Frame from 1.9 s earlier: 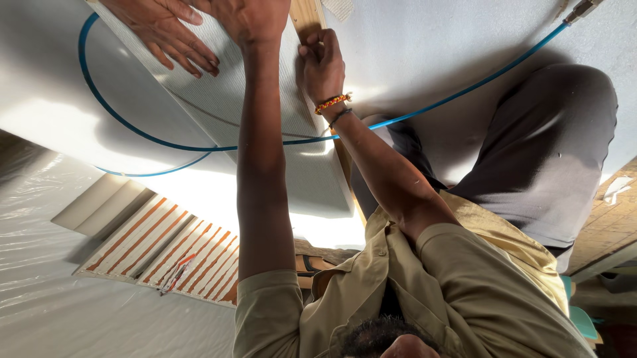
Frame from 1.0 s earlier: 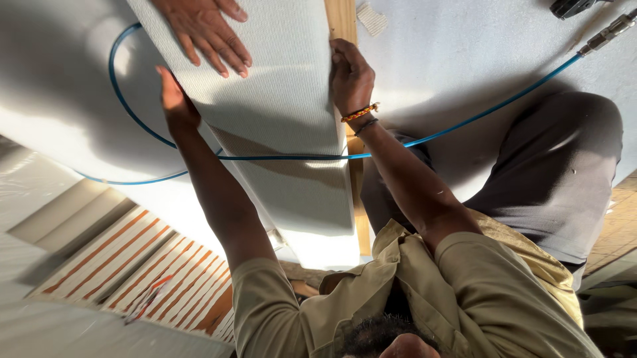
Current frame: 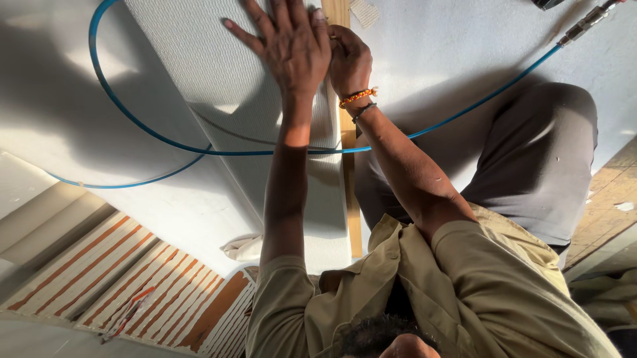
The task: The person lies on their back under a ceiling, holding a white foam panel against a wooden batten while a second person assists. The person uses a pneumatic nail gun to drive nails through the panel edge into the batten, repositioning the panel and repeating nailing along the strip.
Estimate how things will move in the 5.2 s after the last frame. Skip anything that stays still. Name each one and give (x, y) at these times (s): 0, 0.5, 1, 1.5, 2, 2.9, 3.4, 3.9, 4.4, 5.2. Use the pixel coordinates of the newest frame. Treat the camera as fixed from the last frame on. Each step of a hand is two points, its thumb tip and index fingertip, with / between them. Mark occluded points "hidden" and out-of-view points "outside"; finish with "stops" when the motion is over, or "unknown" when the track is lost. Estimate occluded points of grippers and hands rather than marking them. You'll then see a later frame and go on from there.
grey and red pneumatic nail gun: (609, 3) outside outside outside outside outside outside outside outside outside
white textured panel: (254, 109) (246, 102) (242, 88) (253, 89) (247, 82) (223, 46) (224, 47) (227, 51) (227, 55) (248, 76)
left hand: (317, 10)/outside (310, 12)/outside (300, 23)/outside (300, 30)/outside (306, 46)/(303, 9) (316, 53)/(295, 18) (318, 53)/(298, 18) (319, 53)/(296, 22) (325, 54)/(299, 21) (310, 41)/(291, 5)
right hand: (333, 38)/(331, 30) (319, 36)/(315, 23) (301, 50)/(303, 32) (560, 18)/(571, 6) (559, 26)/(565, 29) (371, 23)/(350, 42) (373, 14)/(351, 40) (386, 30)/(362, 55) (374, 36)/(354, 59) (586, 24)/(565, 34)

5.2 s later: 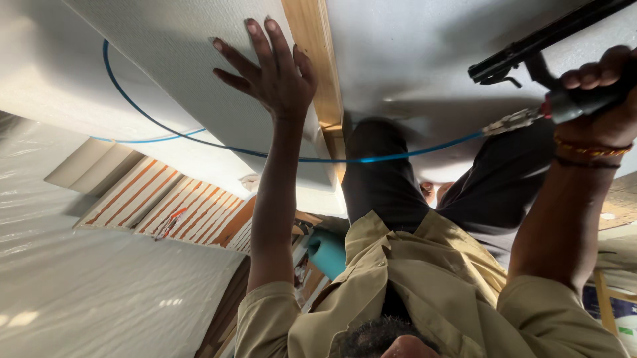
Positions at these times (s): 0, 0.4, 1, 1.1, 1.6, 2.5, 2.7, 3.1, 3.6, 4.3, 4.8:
grey and red pneumatic nail gun: (597, 70) (569, 85) (569, 85) (569, 85) (569, 85) (569, 85) (569, 85) (569, 85) (569, 85) hidden hidden
white textured panel: (229, 89) (246, 111) (261, 103) (264, 109) (258, 130) (276, 133) (274, 134) (269, 129) (270, 135) (264, 139) (251, 106)
left hand: (294, 44)/(266, 20) (264, 54)/(215, 41) (212, 103)/(236, 91) (200, 98)/(226, 80) (171, 83)/(203, 54) (243, 149)/(254, 139) (236, 132)/(247, 120) (182, 49)/(203, 34) (207, 42)/(184, 28) (236, 120)/(226, 100) (135, 95)/(142, 73)
right hand: (612, 70)/(589, 70) (531, 79)/(539, 68) (336, 34)/(335, 35) (342, 29)/(341, 32) (338, 54)/(337, 49) (334, 77)/(330, 76) (337, 72)/(333, 72) (342, 73)/(335, 74) (337, 81)/(333, 77) (324, 89)/(312, 75) (320, 95)/(305, 79)

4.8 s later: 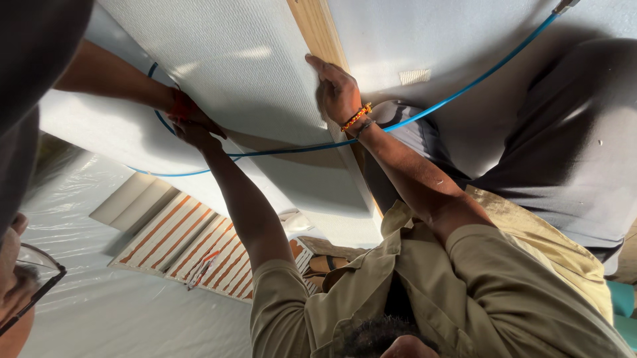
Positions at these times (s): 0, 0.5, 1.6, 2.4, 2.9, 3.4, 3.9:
grey and red pneumatic nail gun: hidden hidden hidden hidden hidden outside (338, 31)
white textured panel: (264, 104) (263, 121) (256, 106) (249, 106) (253, 110) (251, 103) (233, 82)
left hand: (163, 119)/(173, 103) (192, 136)/(191, 128) (282, 56)/(253, 28) (291, 49)/(256, 25) (287, 49)/(255, 24) (284, 49)/(253, 26) (311, 55)/(263, 31)
right hand: (330, 77)/(310, 57) (325, 77)/(308, 64) (316, 74)/(305, 59) (307, 81)/(298, 69) unknown

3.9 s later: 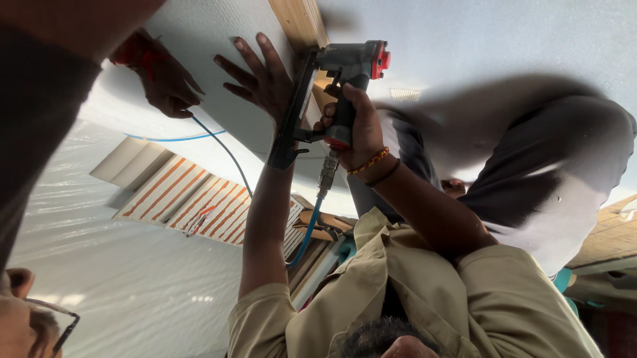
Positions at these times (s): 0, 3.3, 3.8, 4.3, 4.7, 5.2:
white textured panel: (229, 89) hidden (303, 130) (297, 119) stops
right hand: (350, 87)/(336, 92) (368, 101)/(366, 90) (323, 100)/(332, 98) (332, 99)/(336, 91) (323, 102)/(332, 90) (332, 102)/(327, 92)

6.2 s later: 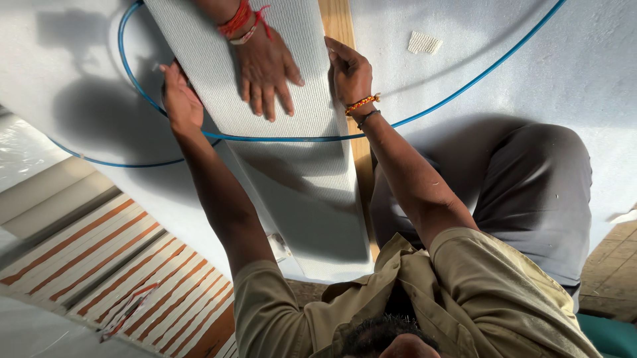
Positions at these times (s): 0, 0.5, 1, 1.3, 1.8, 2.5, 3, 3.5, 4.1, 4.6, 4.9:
grey and red pneumatic nail gun: hidden hidden hidden hidden hidden hidden hidden hidden (383, 69) (358, 67) (360, 64)
white textured panel: (274, 124) (278, 117) (272, 120) (271, 98) (266, 101) (273, 98) (275, 84) (261, 78) (250, 45) (243, 35) (240, 36)
left hand: (159, 67)/(181, 51) (181, 42)/(163, 19) unknown
right hand: (333, 53)/(329, 38) (342, 54)/(339, 40) (337, 58)/(335, 50) (329, 58)/(322, 40) (322, 62)/(318, 44) (324, 66)/(317, 48) unknown

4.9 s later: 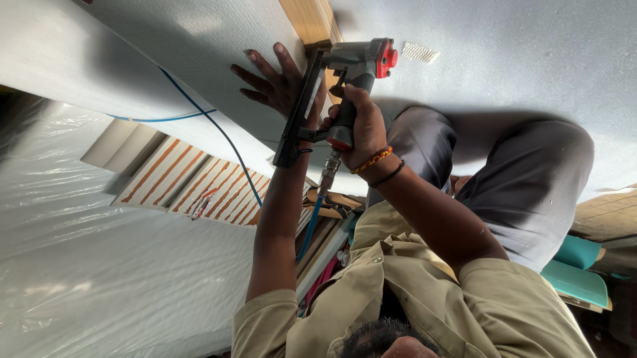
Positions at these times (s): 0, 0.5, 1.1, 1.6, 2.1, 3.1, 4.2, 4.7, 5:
grey and red pneumatic nail gun: (340, 84) (416, 100) (415, 98) (372, 77) (341, 66) (331, 53) (611, 89) (550, 178) (550, 178)
white textured panel: (219, 75) (230, 69) (237, 67) (227, 55) (212, 54) (211, 49) hidden (299, 106) (305, 99)
left hand: (328, 65)/(279, 53) (311, 57)/(272, 47) (274, 41)/(241, 15) (297, 43)/(252, 14) (313, 41)/(260, 15) (303, 38)/(260, 11) unknown
right hand: (350, 88)/(336, 91) (414, 104)/(398, 99) (410, 107)/(394, 94) (372, 92)/(352, 87) (350, 67)/(334, 73) (344, 51)/(329, 58) outside (354, 77)/(357, 68) (344, 51)/(350, 47)

